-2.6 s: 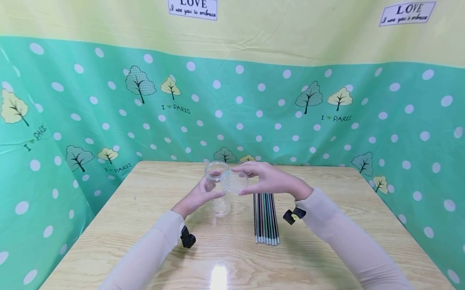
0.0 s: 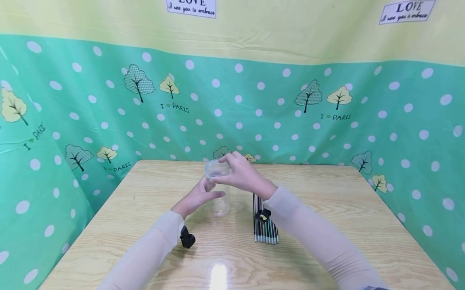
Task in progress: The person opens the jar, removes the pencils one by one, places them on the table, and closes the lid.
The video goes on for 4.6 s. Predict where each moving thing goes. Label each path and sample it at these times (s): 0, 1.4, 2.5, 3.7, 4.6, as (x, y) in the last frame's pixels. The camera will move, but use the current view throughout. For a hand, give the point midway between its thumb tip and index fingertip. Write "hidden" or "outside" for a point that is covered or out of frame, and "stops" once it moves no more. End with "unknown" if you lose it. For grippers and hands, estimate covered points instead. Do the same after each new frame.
right hand: (213, 172) (210, 166) (213, 157) (213, 167) (213, 166)

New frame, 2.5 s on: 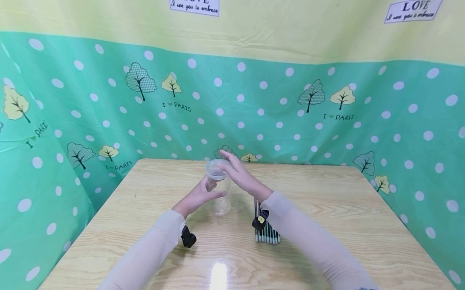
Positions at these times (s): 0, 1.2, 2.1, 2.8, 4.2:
right hand: (215, 157) (215, 167) (215, 166) (213, 167) (226, 171)

